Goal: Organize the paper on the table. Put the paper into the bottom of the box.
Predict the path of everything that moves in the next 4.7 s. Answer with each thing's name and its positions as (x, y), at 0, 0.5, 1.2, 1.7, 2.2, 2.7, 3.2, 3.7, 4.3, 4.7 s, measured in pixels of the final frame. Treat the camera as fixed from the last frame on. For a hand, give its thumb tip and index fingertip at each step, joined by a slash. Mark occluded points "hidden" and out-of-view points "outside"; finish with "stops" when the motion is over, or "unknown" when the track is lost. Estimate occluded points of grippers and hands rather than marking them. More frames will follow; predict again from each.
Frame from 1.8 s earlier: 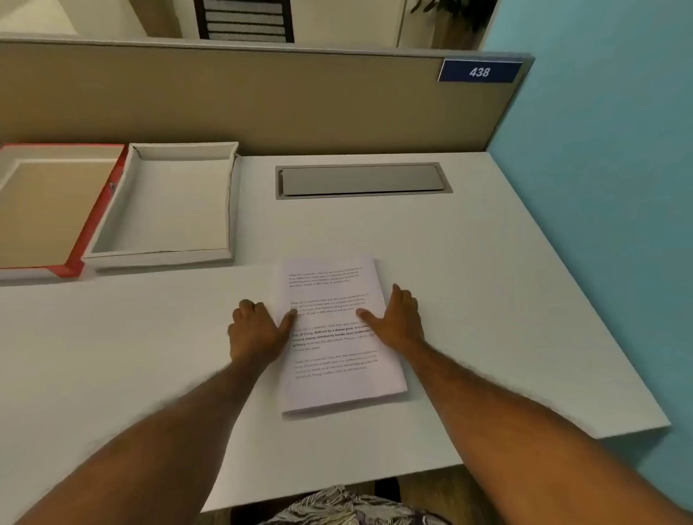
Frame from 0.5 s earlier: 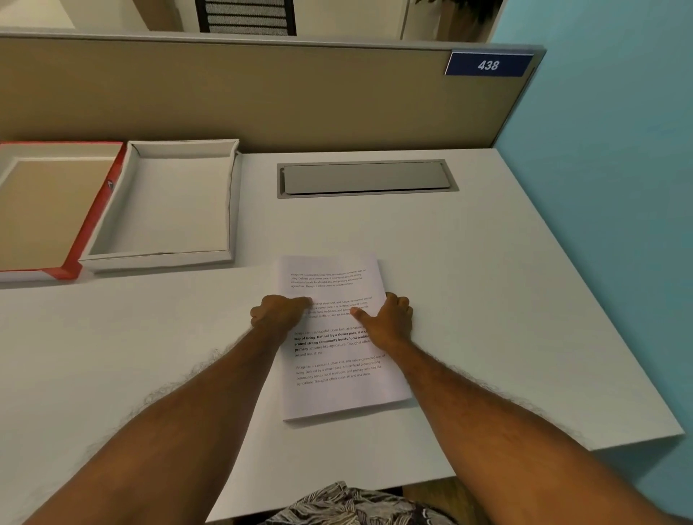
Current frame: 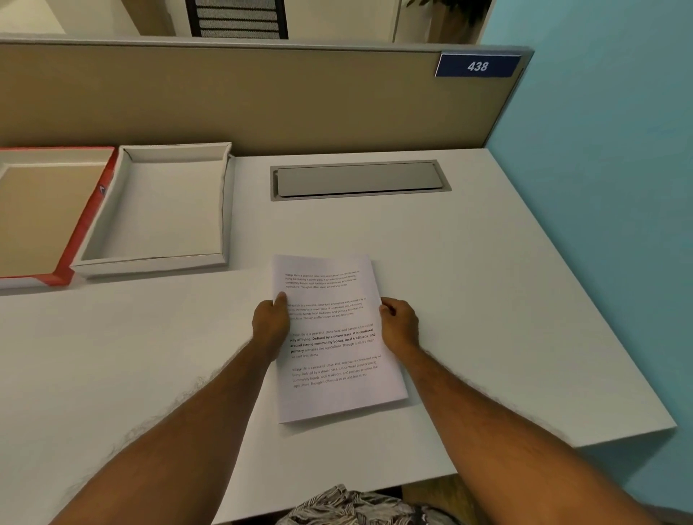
stack of printed paper: (334, 332) (337, 322) (331, 272) (324, 281) (325, 284) (327, 284) (323, 272) (323, 275) (281, 264) (228, 289)
left hand: (280, 292)/(287, 307) (291, 283)/(294, 289) (269, 259)/(274, 251) (238, 199)/(267, 224) (247, 212)/(262, 234) (275, 280)/(265, 269) (269, 282)/(263, 279) (267, 288)/(261, 282) (215, 250)/(220, 265) (149, 275)/(167, 284)
right hand: (383, 310)/(379, 305) (376, 286)/(374, 297) (384, 242)/(376, 240) (397, 174)/(386, 211) (394, 195)/(383, 206) (391, 260)/(383, 268) (374, 270)/(371, 271) (374, 279)/(372, 272) (322, 243)/(326, 260) (267, 266)/(272, 280)

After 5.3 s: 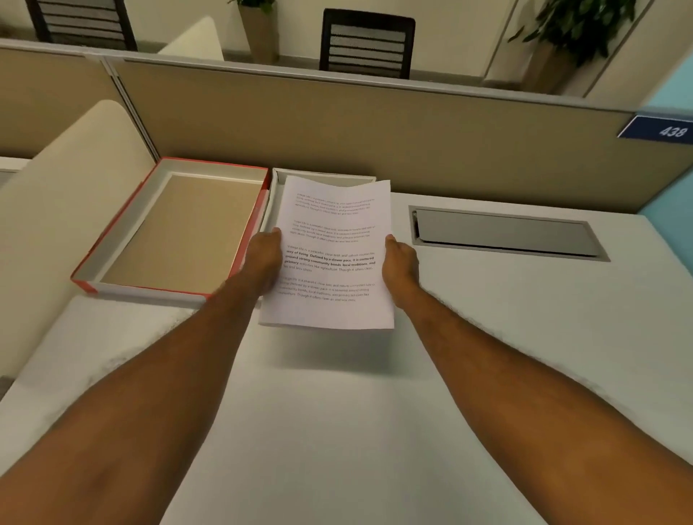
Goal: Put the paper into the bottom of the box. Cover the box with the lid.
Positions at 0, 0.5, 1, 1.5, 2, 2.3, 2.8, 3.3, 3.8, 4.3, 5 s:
stack of printed paper: (331, 250) (313, 224) (317, 231) (316, 232) (307, 234) stops
orange-edged box lid: (184, 228) (184, 228) (184, 228) (184, 228) (184, 228) (184, 228) (184, 228) (187, 230) (179, 210) (171, 189) (249, 173)
left hand: (277, 226)/(287, 239) (268, 209)/(269, 219) (278, 219)/(271, 219) (294, 224)/(287, 219) (304, 252)/(288, 224) (269, 262)/(250, 233) (162, 279)/(114, 250) (150, 282)/(73, 259) (110, 224)/(99, 239) (132, 205)/(108, 203) (242, 254)/(213, 217)
right hand: (389, 233)/(375, 250) (360, 211)/(354, 227) (353, 224)/(354, 233) (335, 227)/(346, 221) (311, 246)/(328, 218) (283, 256)/(299, 224) (202, 288)/(213, 250) (208, 295)/(200, 291) (208, 277)/(201, 278) (207, 165)/(214, 182) (223, 150)/(257, 157)

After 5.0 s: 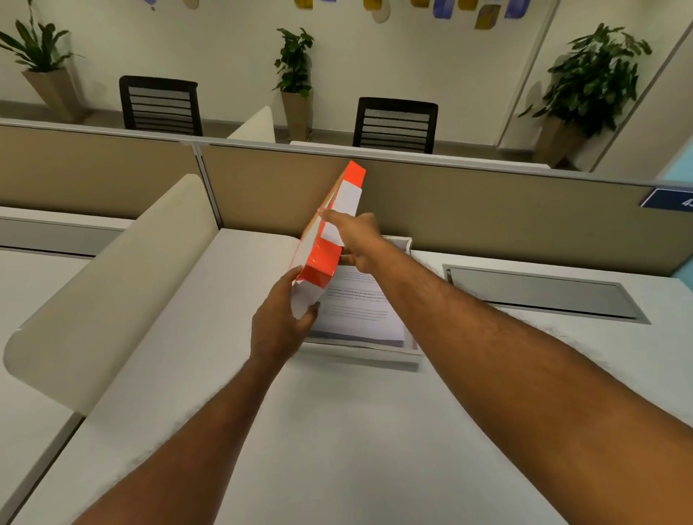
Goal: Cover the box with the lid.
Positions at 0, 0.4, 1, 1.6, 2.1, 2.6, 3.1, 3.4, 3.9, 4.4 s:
orange-edged box lid: (325, 233) (355, 263) (371, 267) (373, 278) (377, 261) (375, 268) (377, 278) (377, 283) (377, 286) (375, 289)
left hand: (325, 304)/(302, 271) (315, 305)/(288, 311) (317, 322)/(301, 308) (322, 321)/(309, 310) (321, 299)/(312, 285) (318, 302)/(308, 290) (325, 317)/(315, 306) (325, 326)/(312, 314) (359, 297)/(336, 274) (365, 296)/(344, 273)
right hand: (320, 218)/(341, 222) (398, 261)/(414, 256) (427, 293)/(428, 285) (428, 308)/(428, 298) (439, 298)/(436, 288) (433, 299)/(428, 290) (435, 312)/(429, 304) (430, 317)/(424, 311) (410, 281)/(420, 267) (408, 265)/(418, 251)

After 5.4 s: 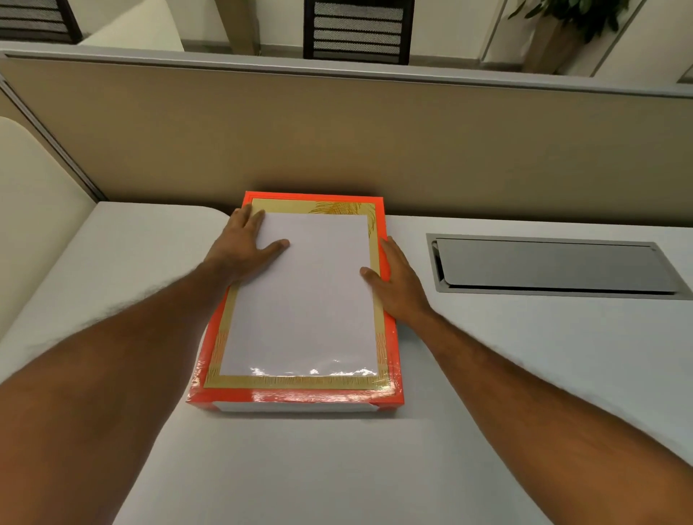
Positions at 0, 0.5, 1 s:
left hand: (284, 240)/(258, 211) (271, 316)/(250, 273) (266, 352)/(242, 307)
right hand: (364, 267)/(383, 237) (357, 315)/(386, 275) (376, 353)/(401, 305)

